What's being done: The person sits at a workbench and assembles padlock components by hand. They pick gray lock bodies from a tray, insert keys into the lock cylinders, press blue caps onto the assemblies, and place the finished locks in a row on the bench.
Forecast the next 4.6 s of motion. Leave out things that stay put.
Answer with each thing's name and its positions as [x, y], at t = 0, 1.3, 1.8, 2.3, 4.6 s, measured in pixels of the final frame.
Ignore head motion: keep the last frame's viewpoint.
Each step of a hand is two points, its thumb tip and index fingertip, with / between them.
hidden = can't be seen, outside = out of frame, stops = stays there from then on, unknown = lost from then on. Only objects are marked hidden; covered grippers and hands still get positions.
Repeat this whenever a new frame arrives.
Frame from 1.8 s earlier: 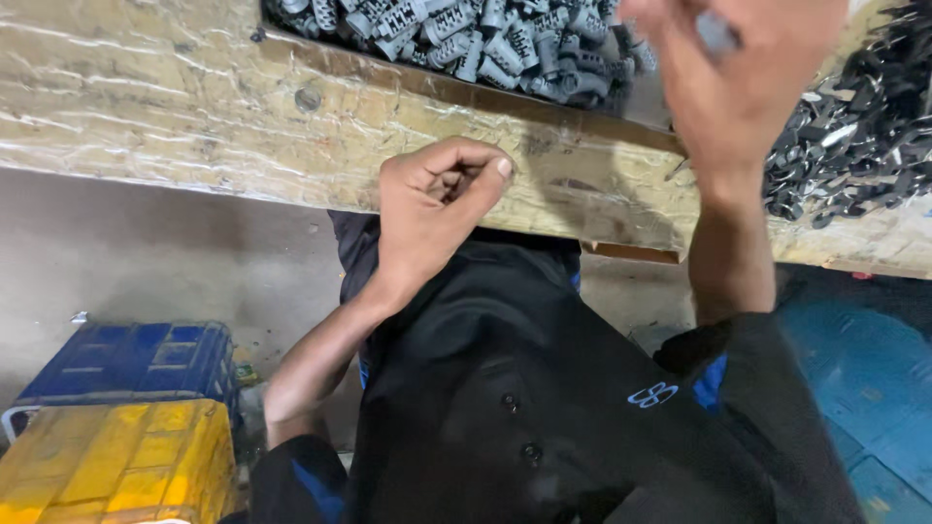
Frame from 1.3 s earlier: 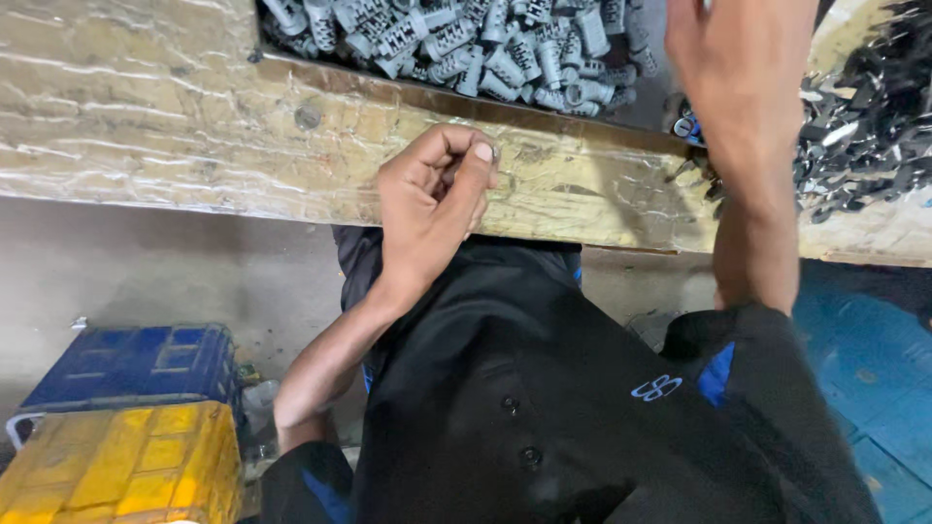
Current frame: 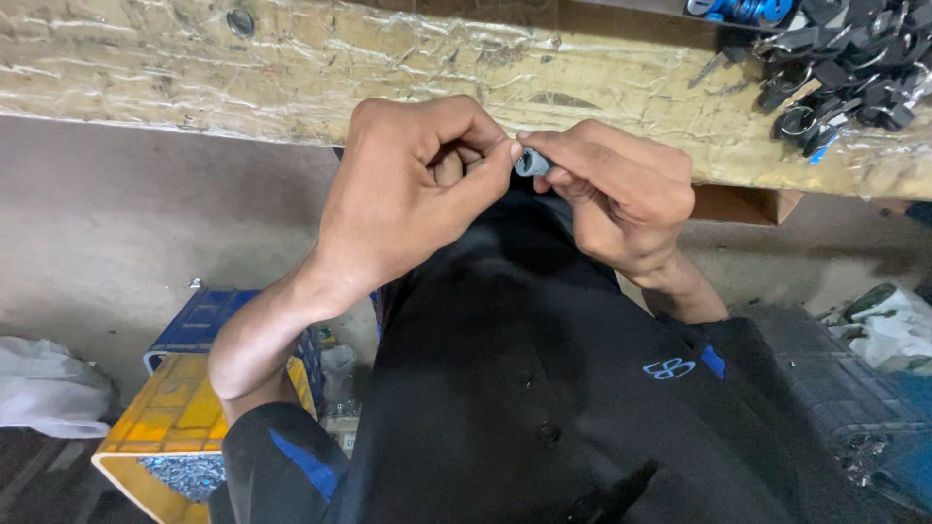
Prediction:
gray lock cylinder: [532, 162] [479, 144] [442, 64] [434, 87] hidden
left hand: [507, 153]/[490, 168] [482, 140]/[473, 121] [431, 61]/[429, 43] [433, 79]/[433, 78] [508, 78]/[495, 70]
right hand: [561, 156]/[535, 134] [516, 161]/[509, 126] unknown

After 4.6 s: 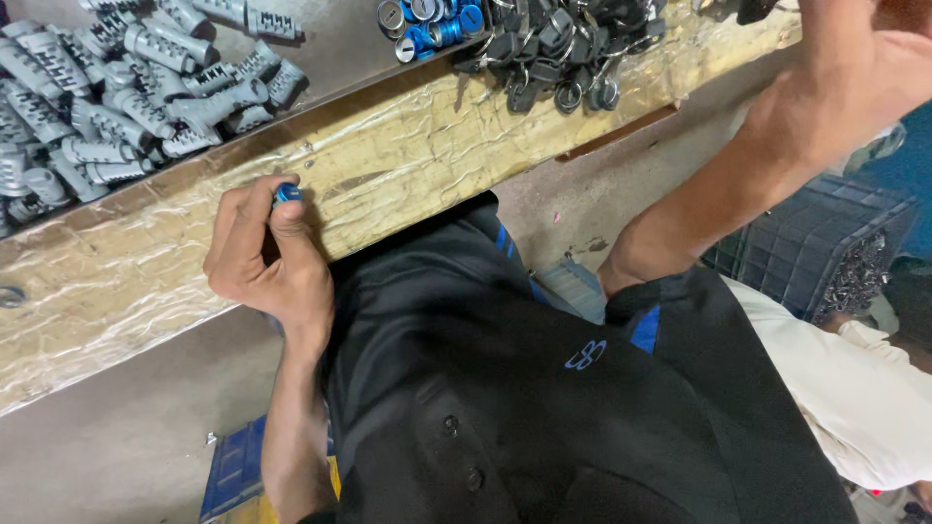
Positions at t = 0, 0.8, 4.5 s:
blue lock cap: [287, 192] [292, 194] [238, 219]
left hand: [292, 187]/[286, 178] [296, 185]/[293, 173] [196, 209]/[198, 208]

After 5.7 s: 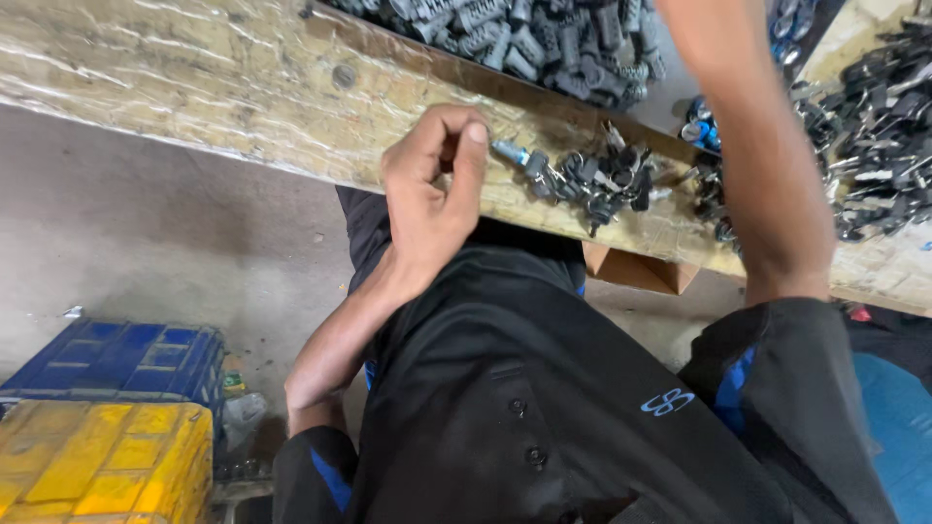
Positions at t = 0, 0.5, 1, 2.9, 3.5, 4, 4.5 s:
left hand: [479, 125]/[481, 130] [474, 116]/[470, 113] [485, 122]/[492, 136] [507, 129]/[518, 145] [570, 169]/[565, 188] [564, 183]/[546, 194] [565, 189]/[558, 202]

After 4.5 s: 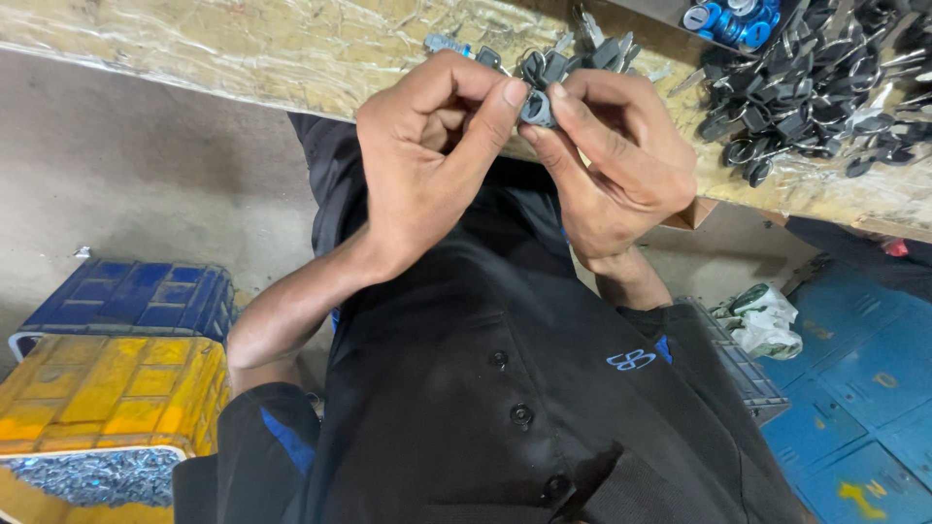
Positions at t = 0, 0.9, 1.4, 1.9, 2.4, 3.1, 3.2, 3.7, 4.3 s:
gray lock cylinder: [536, 108] [446, 95] [409, 18] [410, 17] [466, 90] [484, 227] [484, 228] [483, 238] hidden
blue lock cap: hidden hidden hidden hidden outside [500, 205] [501, 206] [456, 165] [393, 108]
left hand: [514, 95]/[508, 113] [438, 82]/[439, 71] [417, 22]/[402, 8] [412, 21]/[397, 2] [464, 85]/[456, 70] [498, 211]/[483, 200] [496, 211]/[482, 200] [493, 216]/[489, 189] [406, 113]/[405, 94]
right hand: [526, 127]/[555, 94] [658, 39]/[663, 32] unknown

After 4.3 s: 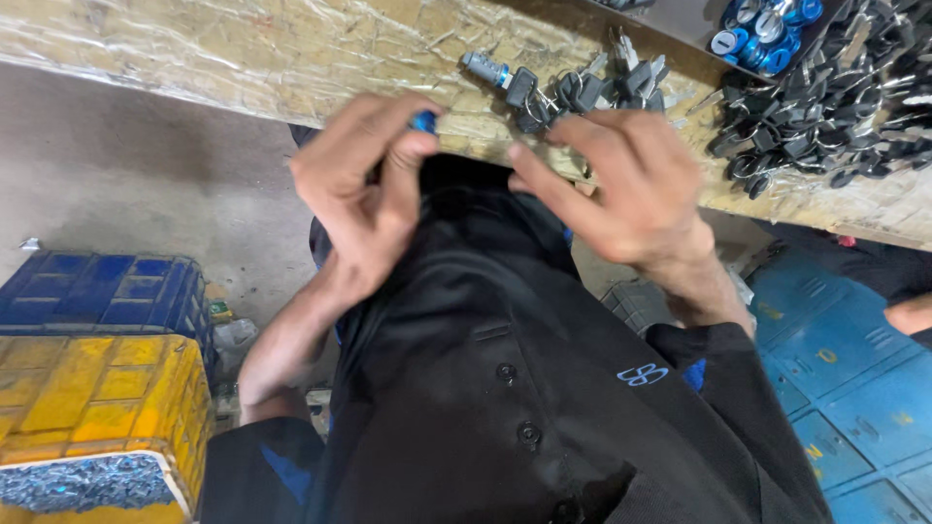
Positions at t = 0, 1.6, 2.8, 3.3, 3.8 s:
black-headed key on a ring: [521, 87] [501, 48] [504, 25] stops
blue lock cap: [424, 122] hidden [516, 74] stops
left hand: [434, 126]/[433, 105] [470, 65]/[480, 29] outside [400, 8]/[396, 13] [461, 32]/[471, 46]

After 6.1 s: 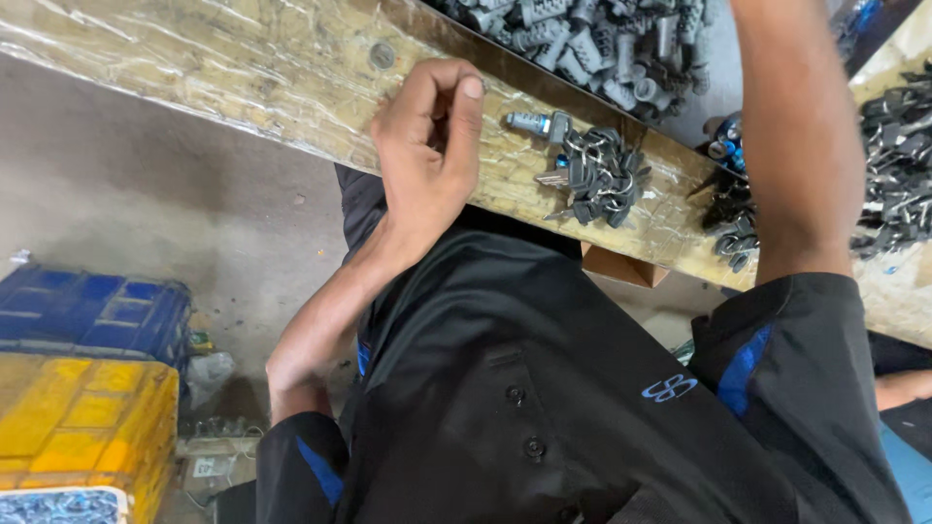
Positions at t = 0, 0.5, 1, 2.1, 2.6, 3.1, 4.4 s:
tiny metal spring clip: hidden [580, 168] [597, 204] [568, 175] hidden hidden hidden
left hand: [473, 81]/[475, 90] [566, 165]/[579, 181] [574, 199]/[587, 195] [562, 177]/[573, 178] [499, 113]/[501, 119] [522, 135]/[531, 160] [582, 202]/[567, 212]

